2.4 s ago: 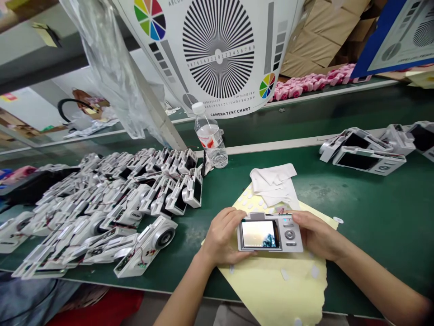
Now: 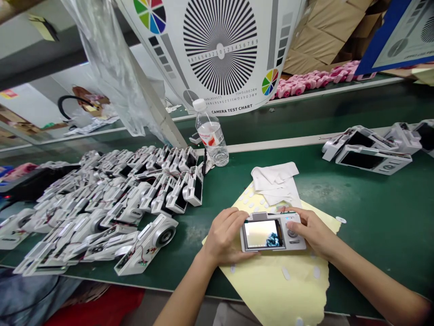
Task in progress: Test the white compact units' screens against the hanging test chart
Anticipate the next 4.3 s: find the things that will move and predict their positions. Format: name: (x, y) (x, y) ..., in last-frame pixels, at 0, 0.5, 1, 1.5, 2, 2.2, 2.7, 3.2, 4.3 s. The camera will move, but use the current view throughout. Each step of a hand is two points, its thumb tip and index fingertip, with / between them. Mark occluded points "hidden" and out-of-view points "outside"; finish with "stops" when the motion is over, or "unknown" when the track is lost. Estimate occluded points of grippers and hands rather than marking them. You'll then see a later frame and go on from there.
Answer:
white compact camera with flip screen: (273, 233) (273, 233) (263, 301) (262, 303) (262, 304) (262, 307) (260, 309) (259, 306) (265, 308)
left hand: (262, 254)/(252, 217) (262, 254)/(252, 216) (236, 317)/(243, 233) outside/(274, 289) outside/(275, 290) outside/(272, 290) outside/(267, 292) outside/(265, 293) outside/(281, 305)
right hand: (282, 224)/(275, 214) (283, 221)/(276, 214) (290, 324)/(263, 284) outside/(266, 291) (282, 325)/(264, 295) outside/(269, 296) outside/(264, 289) outside/(268, 284) outside/(274, 292)

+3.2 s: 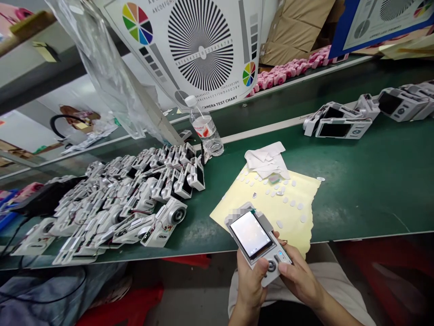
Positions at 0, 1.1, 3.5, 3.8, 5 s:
white compact camera with flip screen: (258, 244) (263, 246) hidden (264, 234) (278, 222)
left hand: (263, 260)/(261, 234) (284, 263)/(274, 240) unknown

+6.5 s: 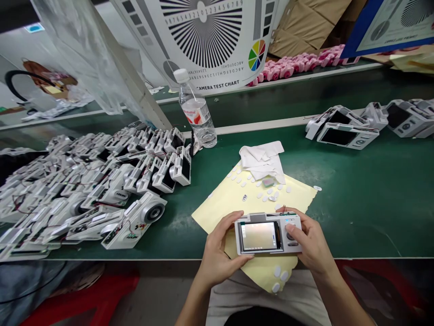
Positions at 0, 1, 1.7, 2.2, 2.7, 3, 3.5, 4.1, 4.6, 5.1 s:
white compact camera with flip screen: (269, 235) (269, 235) (269, 235) (269, 235) (269, 238) (274, 258) outside outside outside outside
left hand: (250, 253)/(240, 215) (250, 253)/(240, 215) (250, 253)/(240, 215) (250, 253)/(240, 215) (251, 262)/(251, 219) (255, 279)/(263, 230) (196, 253)/(238, 262) outside/(246, 280) outside/(273, 304) outside/(274, 302)
right hand: (284, 223)/(277, 212) (287, 222)/(277, 212) (287, 222)/(277, 213) (288, 222)/(277, 212) (289, 218)/(282, 214) (293, 245)/(285, 225) (294, 290)/(273, 287) (314, 292)/(292, 270) (321, 276)/(295, 264) outside/(308, 274)

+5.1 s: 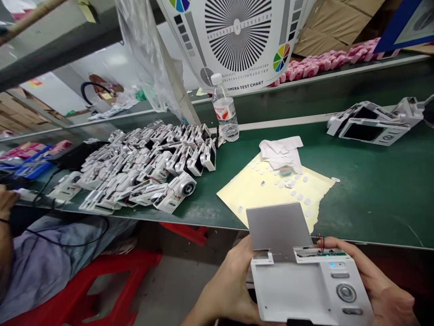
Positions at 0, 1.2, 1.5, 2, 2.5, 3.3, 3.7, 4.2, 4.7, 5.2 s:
white compact camera with flip screen: (311, 290) (299, 270) (298, 269) (413, 302) (325, 277) (284, 253) (356, 209) hidden hidden hidden
left hand: outside/(286, 249) (295, 315)/(282, 239) (299, 324)/(288, 241) unknown
right hand: (401, 291)/(317, 241) (324, 249)/(304, 227) (307, 250)/(305, 225) (334, 230)/(322, 245) (324, 245)/(298, 237) (309, 221)/(299, 220) unknown

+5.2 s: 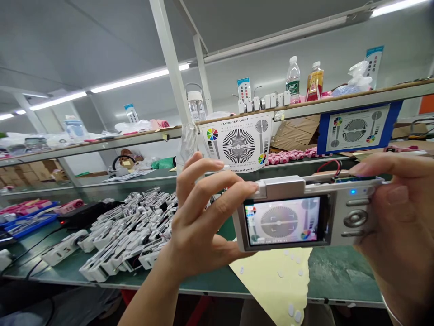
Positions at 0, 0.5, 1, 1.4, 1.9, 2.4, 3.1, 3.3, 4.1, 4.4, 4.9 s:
white compact camera with flip screen: (307, 216) (309, 214) (307, 213) (302, 211) (276, 239) (277, 265) stops
left hand: (275, 231)/(262, 191) (275, 224)/(263, 192) (275, 225)/(265, 191) (272, 223)/(261, 189) (262, 257)/(256, 221) (265, 281)/(258, 250) (267, 281)/(257, 249) stops
right hand: (391, 184)/(361, 173) (391, 182)/(362, 175) (385, 182)/(355, 174) (377, 182)/(349, 174) (296, 241)/(288, 218) (287, 271)/(282, 250) (291, 261)/(283, 248) stops

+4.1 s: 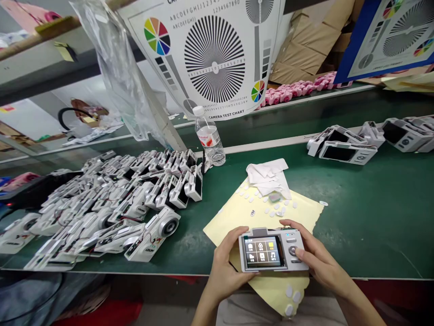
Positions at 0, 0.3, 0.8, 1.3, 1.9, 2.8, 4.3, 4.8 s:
right hand: (293, 245)/(281, 223) (291, 247)/(282, 225) (291, 248)/(282, 225) (296, 254)/(282, 222) (291, 251)/(282, 226) (287, 246)/(282, 225) (287, 246)/(282, 225) (294, 254)/(282, 223)

